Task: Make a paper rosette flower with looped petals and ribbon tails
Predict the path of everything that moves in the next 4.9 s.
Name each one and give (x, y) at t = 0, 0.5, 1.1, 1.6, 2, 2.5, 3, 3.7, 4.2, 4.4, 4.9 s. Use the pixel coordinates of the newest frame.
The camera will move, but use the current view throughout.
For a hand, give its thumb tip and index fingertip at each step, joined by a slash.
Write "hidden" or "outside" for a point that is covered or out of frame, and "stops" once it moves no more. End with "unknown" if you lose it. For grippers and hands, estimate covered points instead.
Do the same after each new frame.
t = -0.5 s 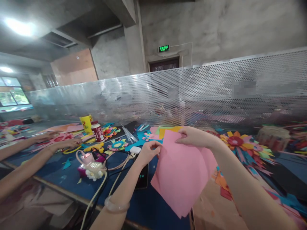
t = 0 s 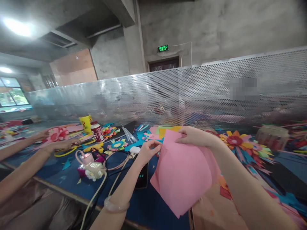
stack of notched pink paper: (183, 171) (184, 170) (183, 171) (182, 168) (185, 164) (184, 169) (185, 171) (188, 168) (150, 127) (144, 126) (153, 127)
red and yellow scissors: hidden hidden hidden hidden hidden hidden hidden (161, 187) (161, 187) (163, 173) (172, 168)
left hand: (161, 146)/(162, 147) (161, 147)/(162, 147) (163, 148)/(164, 149) (160, 146)/(161, 147) (157, 143)/(158, 143) (164, 147)/(162, 152) (162, 150)/(162, 152) (166, 149)/(166, 153) (142, 134)/(142, 133) (138, 136)/(138, 135) (143, 134)/(143, 133)
right hand: (178, 141)/(179, 142) (178, 140)/(180, 141) (177, 140)/(183, 142) (175, 137)/(178, 140) (178, 134)/(181, 138) (179, 137)/(181, 141) (179, 140)/(182, 142) (179, 137)/(180, 139) (170, 131)/(169, 132) (158, 171)/(166, 167) (173, 171)/(177, 165)

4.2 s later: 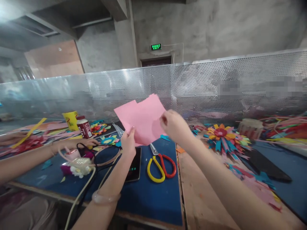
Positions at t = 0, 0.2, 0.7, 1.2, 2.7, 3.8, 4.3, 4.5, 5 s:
stack of notched pink paper: (143, 119) (136, 119) (146, 120) (151, 122) (138, 117) (138, 119) (139, 119) (139, 118) (165, 151)
red and yellow scissors: (159, 162) (156, 163) (164, 159) (167, 158) (166, 149) (189, 137) (179, 166) (179, 167) (193, 141)
left hand: (134, 128)/(134, 127) (130, 129)/(130, 129) (135, 128)/(135, 127) (137, 127)/(137, 125) (128, 128)/(128, 125) (127, 127)/(126, 123) (128, 128)/(128, 125) (129, 128)/(127, 126) (148, 139)/(149, 140)
right hand: (162, 122)/(161, 123) (151, 163)/(158, 159) (165, 162)/(169, 157) (164, 156)/(172, 152) (165, 145)/(163, 146) (192, 130)/(179, 143) (171, 171)/(167, 161) (171, 164)/(175, 164) (183, 138)/(186, 141)

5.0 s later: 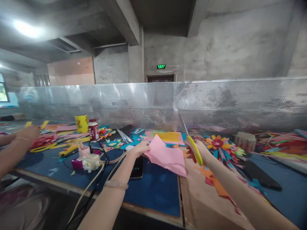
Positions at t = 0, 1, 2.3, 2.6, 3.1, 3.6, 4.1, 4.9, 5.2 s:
stack of notched pink paper: (166, 155) (162, 167) stops
red and yellow scissors: (191, 145) (176, 161) (178, 171) stops
yellow paper sheet: (168, 136) (168, 136) (168, 136) (168, 136) (168, 130) (172, 122) (171, 129) (168, 134) (167, 135)
left hand: (151, 143)/(152, 144) (152, 148)/(151, 146) (149, 151)/(147, 151) (150, 151)/(147, 151) (150, 152)/(147, 150) (147, 151)/(147, 146) (150, 152)/(149, 151) stops
right hand: (183, 142)/(186, 145) (175, 158)/(178, 157) unknown

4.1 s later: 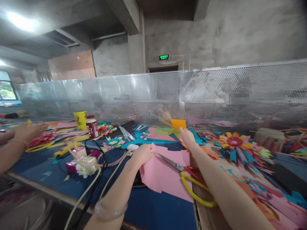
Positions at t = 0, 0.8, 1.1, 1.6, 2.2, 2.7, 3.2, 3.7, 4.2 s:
yellow paper sheet: (179, 126) (174, 131) (174, 132) stops
whole pink paper sheet: (159, 135) (159, 135) (159, 135) (159, 135) (159, 135) (159, 135) (159, 135) (167, 131) (163, 122)

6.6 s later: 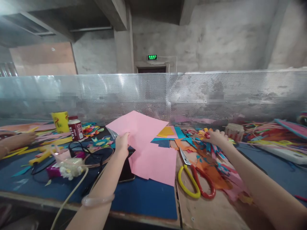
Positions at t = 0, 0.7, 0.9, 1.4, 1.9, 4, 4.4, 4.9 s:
whole pink paper sheet: (137, 128) (139, 129) (140, 130) (141, 132) hidden (142, 143) stops
orange paper rosette with red center: (206, 134) (219, 121) (223, 117) (218, 127) (214, 135) (213, 136) stops
red paper rosette with yellow center: hidden (212, 144) (212, 144) (212, 144) (212, 144) (212, 144) (212, 144) (219, 136)
left hand: (127, 130)/(127, 131) (132, 132)/(129, 132) (129, 129)/(129, 131) (133, 132)/(131, 132) unknown

